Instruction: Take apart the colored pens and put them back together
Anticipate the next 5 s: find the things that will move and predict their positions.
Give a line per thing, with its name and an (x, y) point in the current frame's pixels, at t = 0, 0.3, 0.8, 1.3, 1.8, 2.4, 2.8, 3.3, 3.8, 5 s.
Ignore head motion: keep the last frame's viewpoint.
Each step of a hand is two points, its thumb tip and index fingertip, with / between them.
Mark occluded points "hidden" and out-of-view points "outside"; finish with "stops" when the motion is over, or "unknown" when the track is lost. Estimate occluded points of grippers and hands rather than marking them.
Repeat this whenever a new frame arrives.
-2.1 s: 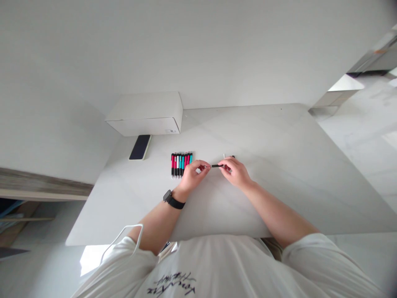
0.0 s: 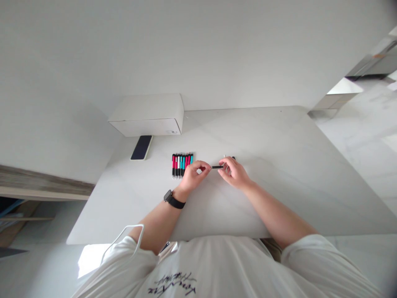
right hand: (221, 170)/(220, 166) (222, 169)/(220, 167) (221, 167)/(219, 164) (222, 162)/(221, 161) (223, 163)/(222, 163) (220, 161)/(220, 162) (222, 160)/(219, 160) (227, 170)/(225, 168) (225, 175)/(222, 170) (219, 161)/(218, 160)

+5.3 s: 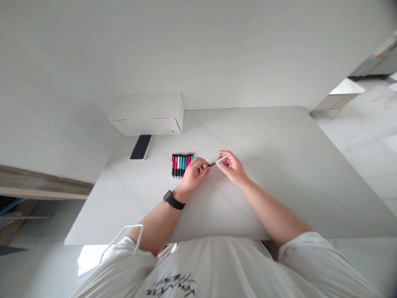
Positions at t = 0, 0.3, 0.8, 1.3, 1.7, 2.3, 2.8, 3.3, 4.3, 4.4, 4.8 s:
black pen grip section: (211, 165) (211, 165) (216, 170) (218, 177) stops
teal pen barrel: (235, 161) (235, 161) (235, 161) (238, 162) (225, 163) (218, 165) (210, 161) (210, 159) (217, 165) stops
white ink refill: (221, 160) (218, 161) (226, 167) (228, 179) stops
left hand: (210, 168)/(210, 166) (209, 168)/(210, 166) (213, 173)/(214, 170) (215, 179)/(216, 177) (213, 173)/(213, 160) (213, 173)/(216, 163) (209, 169)/(209, 166) (209, 168)/(209, 165) (212, 172)/(214, 170) stops
right hand: (219, 163)/(218, 154) (223, 159)/(221, 159) (241, 151)/(240, 150) (239, 166)/(239, 162) (229, 164)/(222, 161) (221, 166)/(215, 162) (228, 159)/(224, 154) (231, 164)/(230, 164) (225, 159)/(224, 157) (226, 159)/(224, 157) (225, 161)/(220, 159)

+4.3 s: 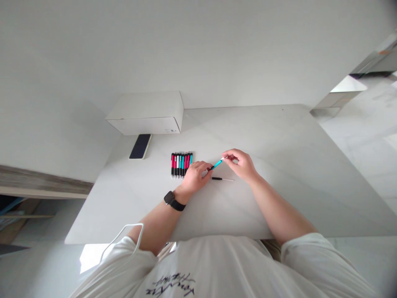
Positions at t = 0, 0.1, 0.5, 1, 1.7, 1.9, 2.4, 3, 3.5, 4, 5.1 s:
black pen grip section: (216, 178) (216, 178) (216, 178) (216, 178) (216, 171) (209, 164) (205, 160) (209, 162) stops
teal pen barrel: (216, 165) (216, 165) (216, 164) (220, 160) (235, 149) (229, 153) (228, 155) (222, 162) stops
white ink refill: (228, 180) (228, 180) (228, 180) (228, 180) (228, 172) (221, 161) (215, 156) hidden hidden hidden hidden
left hand: (211, 171)/(213, 169) (211, 171)/(213, 169) (211, 171)/(213, 169) (212, 171)/(213, 162) (213, 174)/(215, 172) (208, 167)/(209, 165) (204, 163)/(204, 162) (206, 165)/(207, 164) stops
right hand: (225, 158)/(223, 156) (225, 158)/(223, 156) (224, 161)/(220, 158) (221, 162)/(219, 159) (234, 150)/(232, 148) (229, 154)/(229, 149) (228, 156)/(226, 154) (224, 162)/(219, 160) (223, 163)/(218, 162) stops

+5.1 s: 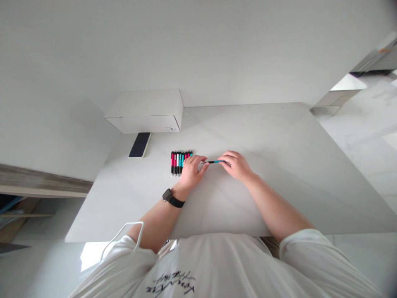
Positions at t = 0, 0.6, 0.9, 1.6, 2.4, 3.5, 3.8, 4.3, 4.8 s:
black pen grip section: (210, 162) (209, 163) (209, 164) (207, 164) (208, 164) (207, 162) (205, 161) (225, 158) (230, 159)
teal pen barrel: (220, 161) (219, 163) (219, 164) (217, 163) (219, 163) (219, 158) (218, 152) (232, 149) (235, 149)
right hand: (221, 163)/(217, 161) (220, 164)/(216, 163) (219, 165)/(216, 163) (219, 165)/(215, 163) (219, 164)/(216, 163) (221, 160)/(221, 152) (224, 154)/(222, 152) (235, 147)/(237, 141) (237, 146)/(239, 141)

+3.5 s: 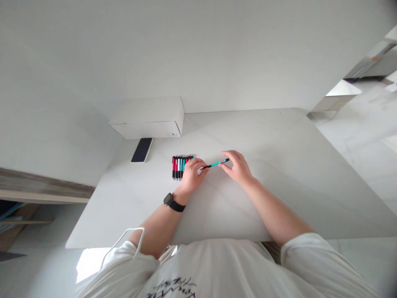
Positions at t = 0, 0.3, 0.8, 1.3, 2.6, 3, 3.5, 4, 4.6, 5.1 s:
black pen grip section: (207, 166) (206, 165) (226, 162) (230, 163) (229, 164) (238, 161) (263, 167) (255, 170) stops
teal pen barrel: (220, 162) (218, 157) (233, 153) (236, 153) (234, 154) (243, 151) (258, 154) (252, 159) stops
teal pen barrel: (192, 157) (192, 157) (192, 157) (192, 157) (192, 157) (192, 157) (192, 157) (192, 157) (193, 163) (199, 164)
left hand: (209, 169)/(208, 167) (208, 167)/(207, 165) (210, 172)/(214, 167) (210, 171)/(213, 168) (211, 172)/(215, 170) (211, 172)/(214, 170) (211, 172)/(214, 170) (210, 172)/(213, 170) (197, 165)/(195, 159) (200, 168)/(198, 168)
right hand: (221, 164)/(221, 156) (224, 159)/(222, 157) (235, 151)/(237, 146) (237, 151)/(238, 145) (235, 151)/(237, 145) (243, 147)/(245, 142) (255, 152)/(254, 146) (249, 159)/(250, 154) (249, 159)/(248, 154) (245, 153)/(245, 150)

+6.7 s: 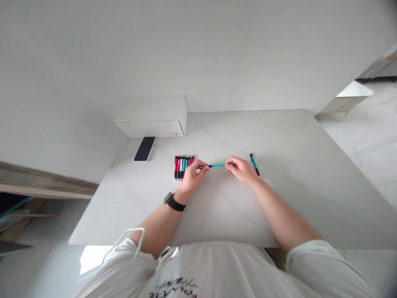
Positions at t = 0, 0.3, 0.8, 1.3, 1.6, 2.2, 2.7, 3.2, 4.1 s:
teal pen barrel: (219, 166) (220, 165) (220, 164) (220, 165) (221, 166) (221, 164) (224, 162) (232, 157) (241, 163)
right hand: (227, 165)/(226, 167) (227, 164)/(226, 166) (226, 167)/(225, 162) (228, 165)/(227, 166) (228, 164)/(227, 166) (228, 164)/(227, 164) (229, 163)/(228, 162) (238, 157)/(236, 156) (245, 162)/(244, 162)

